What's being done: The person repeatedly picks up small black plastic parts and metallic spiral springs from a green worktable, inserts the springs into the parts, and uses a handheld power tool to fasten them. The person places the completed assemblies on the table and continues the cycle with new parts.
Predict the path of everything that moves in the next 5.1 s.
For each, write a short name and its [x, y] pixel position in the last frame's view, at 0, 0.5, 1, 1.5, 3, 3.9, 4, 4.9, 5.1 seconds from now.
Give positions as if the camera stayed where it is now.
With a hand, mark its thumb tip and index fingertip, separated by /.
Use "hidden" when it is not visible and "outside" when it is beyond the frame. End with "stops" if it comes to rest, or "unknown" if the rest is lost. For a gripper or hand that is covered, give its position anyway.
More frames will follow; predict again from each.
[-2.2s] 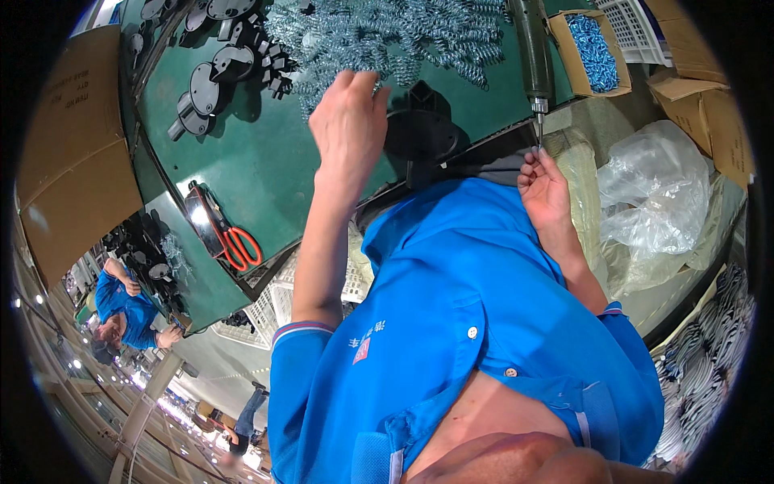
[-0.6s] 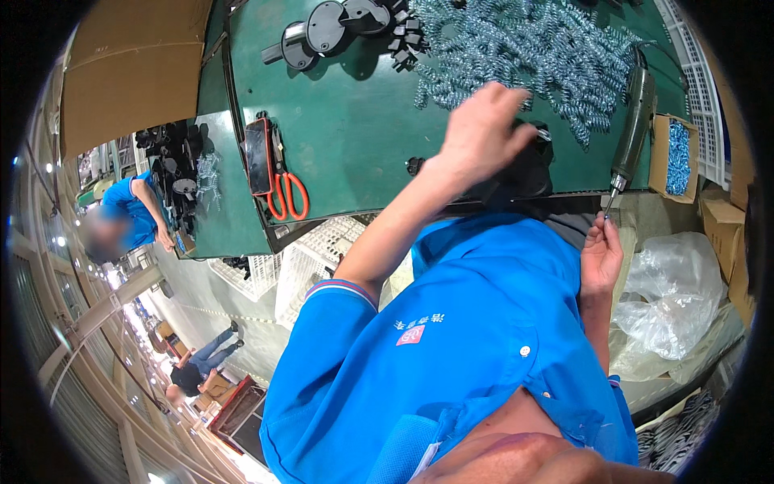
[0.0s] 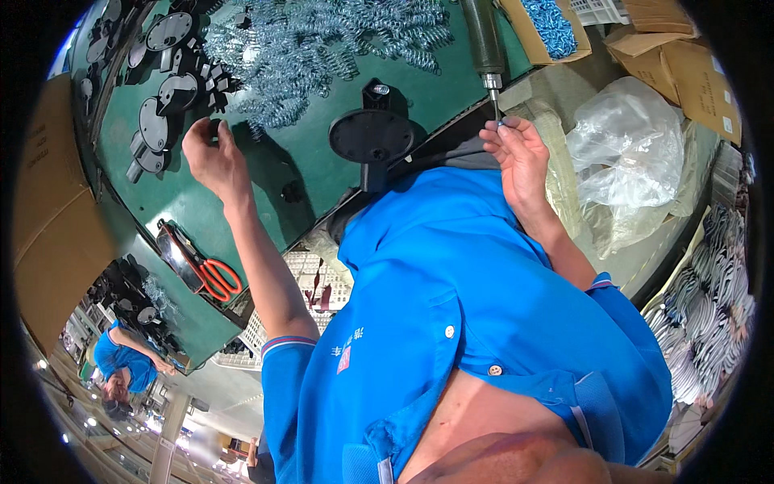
black oval plastic housing: [373, 136] [373, 136] [373, 136] [373, 136] [388, 128] [416, 160] [404, 149] [404, 166] [354, 134]
small black plastic cap: [213, 128] [340, 136] [343, 132] [398, 147] [389, 79] hidden hidden hidden [356, 105]
left hand: [222, 123]/[207, 118] [354, 149]/[336, 123] [354, 143]/[337, 122] [394, 152]/[376, 134] [360, 98]/[360, 89] [367, 140]/[371, 120] [358, 138]/[361, 121] [356, 150]/[340, 148] [361, 126]/[335, 108]
right hand: [503, 129]/[503, 120] [501, 128]/[500, 116] [508, 124]/[503, 112] [405, 162]/[399, 128] [388, 86]/[392, 74] [389, 110]/[378, 97] [384, 102]/[375, 92] [367, 129]/[343, 122] [375, 104]/[351, 96]

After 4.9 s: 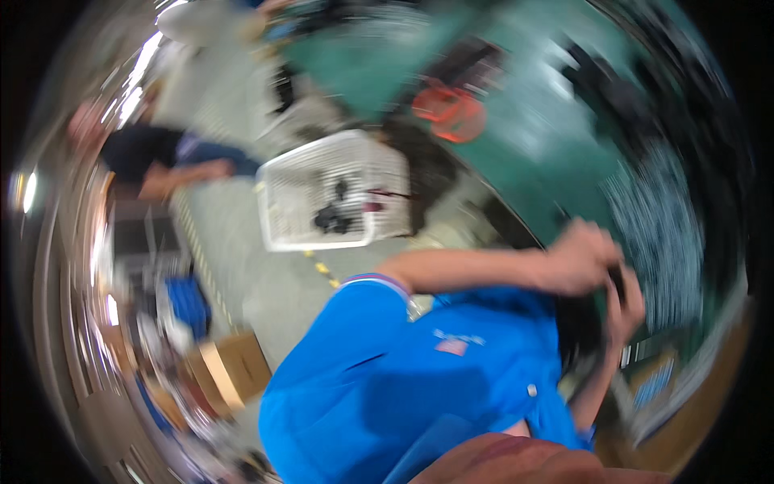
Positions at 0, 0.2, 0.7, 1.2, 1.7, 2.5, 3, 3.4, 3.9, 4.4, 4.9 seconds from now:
black oval plastic housing: [587, 309] [606, 267] [601, 281] [604, 282] [599, 279] [599, 267] [592, 265] stops
dark green electric screwdriver: [662, 334] [662, 334] [662, 334] [662, 334] [662, 334] [660, 334] [693, 360] [694, 322] [691, 311] [690, 303] [709, 344]
small black plastic cap: hidden [618, 266] [613, 276] [619, 281] [615, 278] [616, 278] [616, 284] [617, 280] [617, 282] [617, 281] [612, 274]
small blue screw: hidden hidden hidden hidden hidden hidden [628, 342] [638, 287] [634, 282] [637, 280] hidden
left hand: [607, 279]/[606, 266] [609, 274]/[623, 257] [598, 276]/[611, 262] [600, 276]/[617, 265] [593, 277]/[612, 260] [598, 280]/[617, 263] [600, 279]/[612, 268] [603, 279]/[611, 266] [603, 281]/[611, 268] [604, 278]/[609, 269] [595, 275]/[610, 261]
right hand: [612, 282]/[616, 264] [614, 278]/[620, 262] [607, 285]/[612, 269] [606, 289]/[618, 273] [613, 278]/[610, 277] [641, 325]/[670, 346] [685, 352]/[695, 343] [680, 296]/[686, 295] [673, 285]/[680, 285] [658, 274]/[671, 269] [684, 325]/[701, 315]

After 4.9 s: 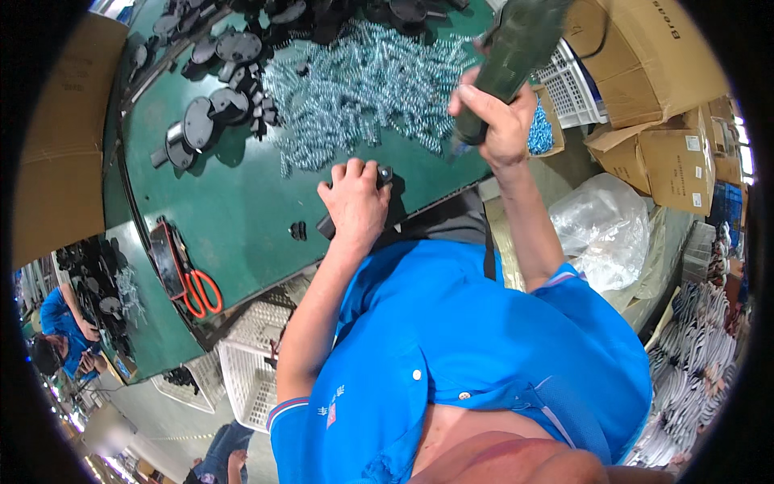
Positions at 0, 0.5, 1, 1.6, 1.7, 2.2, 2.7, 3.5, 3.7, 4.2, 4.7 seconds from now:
black oval plastic housing: [200, 122] [200, 122] [200, 122] [200, 122] [200, 122] [200, 122] [200, 122] [190, 132] [200, 118] [292, 204] [263, 208]
dark green electric screwdriver: [510, 58] [502, 113] [624, 174] [617, 166] [619, 164] [517, 105] [499, 96] [488, 93] [485, 94] [487, 101] [487, 101]
left hand: [385, 190]/[375, 168] [388, 188]/[370, 159] [523, 74]/[534, 77] [504, 58]/[510, 51] [500, 47]/[502, 37] [444, 54]/[446, 53] [411, 74]/[391, 58] [214, 126]/[205, 96] [210, 128]/[195, 104] [263, 195]/[265, 182] [244, 197]/[241, 185]
right hand: [467, 98]/[471, 59] [489, 137]/[507, 117] [606, 192]/[604, 169] [602, 180]/[600, 167] [603, 180]/[600, 166] [504, 122]/[510, 110] [486, 112]/[520, 92] [481, 109]/[501, 83] [482, 111]/[502, 87] [378, 190]/[382, 166] [385, 197]/[381, 175]

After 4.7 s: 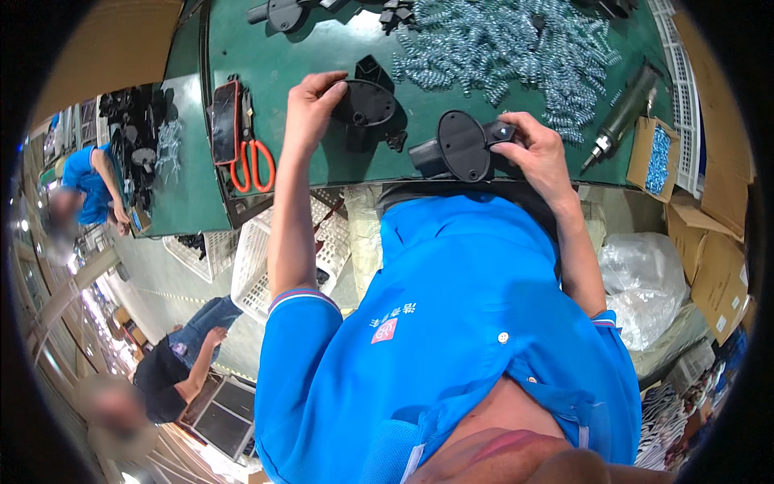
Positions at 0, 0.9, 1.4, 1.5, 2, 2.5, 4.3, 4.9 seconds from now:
black oval plastic housing: [463, 145] [401, 186] [423, 220] [408, 215] [280, 279] hidden hidden hidden
black oval plastic housing: [362, 103] [358, 104] [358, 104] [358, 104] [358, 104] [461, 165] [506, 159] [506, 159]
small black plastic cap: [503, 132] [446, 161] [453, 183] [439, 182] hidden hidden hidden hidden
small black plastic cap: hidden hidden hidden hidden hidden hidden [467, 37] [518, 120]
metal coil spring: hidden [510, 121] [510, 121] [510, 121] [513, 114] [568, 166] [537, 127] [537, 126]
left hand: [342, 84]/[341, 71] [410, 215]/[397, 182] [432, 238]/[409, 217] [408, 234]/[386, 220] [318, 187]/[278, 169] [457, 182]/[450, 113] [450, 31]/[465, 28] [503, 114]/[507, 107]
right hand: [497, 148]/[501, 124] [442, 164]/[435, 151] [447, 193]/[439, 172] [442, 200]/[431, 168] [514, 118]/[519, 106] [570, 167]/[572, 153] [549, 113]/[550, 97] [508, 132]/[518, 103]

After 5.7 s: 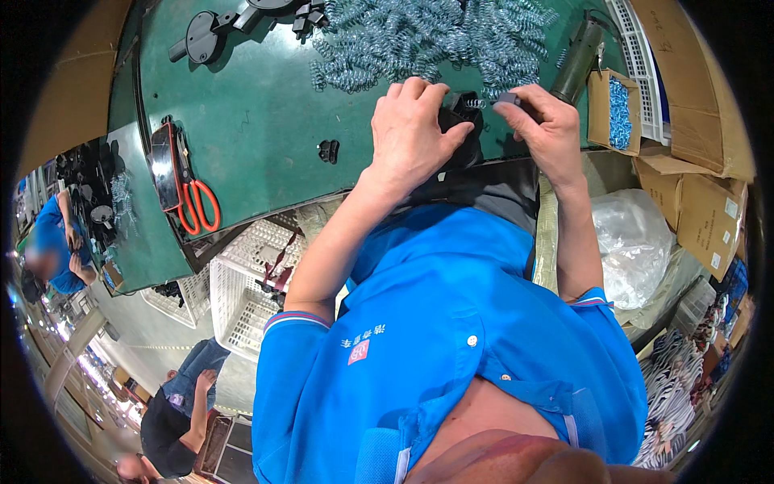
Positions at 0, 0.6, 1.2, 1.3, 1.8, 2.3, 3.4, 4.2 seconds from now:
black oval plastic housing: [452, 137] [466, 140] [455, 154] [445, 188] [445, 215] [437, 216] [416, 135] [417, 140]
small black plastic cap: [509, 99] [481, 97] [482, 106] [469, 125] [464, 161] [455, 165] [451, 123] [455, 115]
metal coil spring: [476, 104] [471, 106] [464, 108] [448, 128] hidden hidden hidden hidden
left hand: [462, 126]/[444, 91] [463, 129]/[447, 101] [419, 104]/[449, 108] [416, 131]/[444, 132] [427, 165]/[445, 153] [428, 170]/[438, 152] [441, 138]/[445, 105] [447, 130]/[446, 101]
right hand: [500, 107]/[506, 101] [465, 97]/[486, 96] [476, 116]/[478, 109] [465, 141]/[468, 123] [461, 173]/[462, 152] [453, 181]/[454, 159] [618, 114]/[624, 111] [639, 119]/[634, 120]

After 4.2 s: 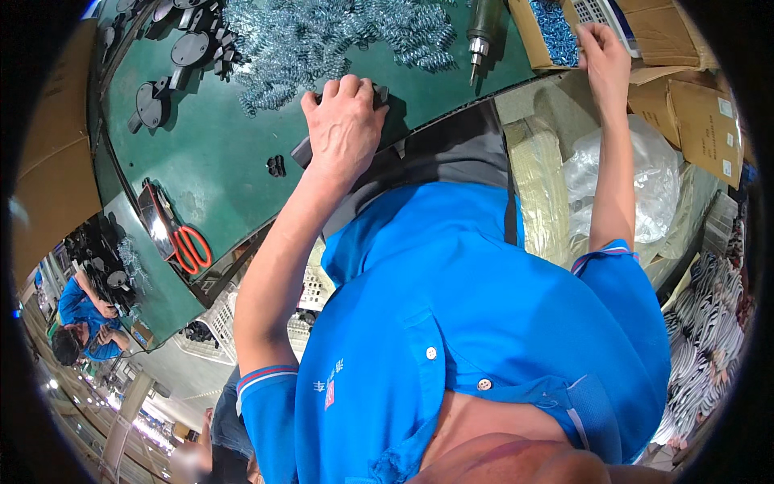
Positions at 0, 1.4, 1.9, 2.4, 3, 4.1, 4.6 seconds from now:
dark green electric screwdriver: [484, 22] [484, 22] [484, 22] [484, 22] [481, 1] [390, 6] [385, 8]
small blue screw: [580, 29] [475, 97] [472, 91] [471, 91] hidden [362, 89] [360, 92]
right hand: [578, 27]/[576, 31] [476, 100]/[479, 86] [469, 93]/[479, 77] [470, 91]/[474, 81] [461, 11]/outside outside [366, 19]/[374, 12]

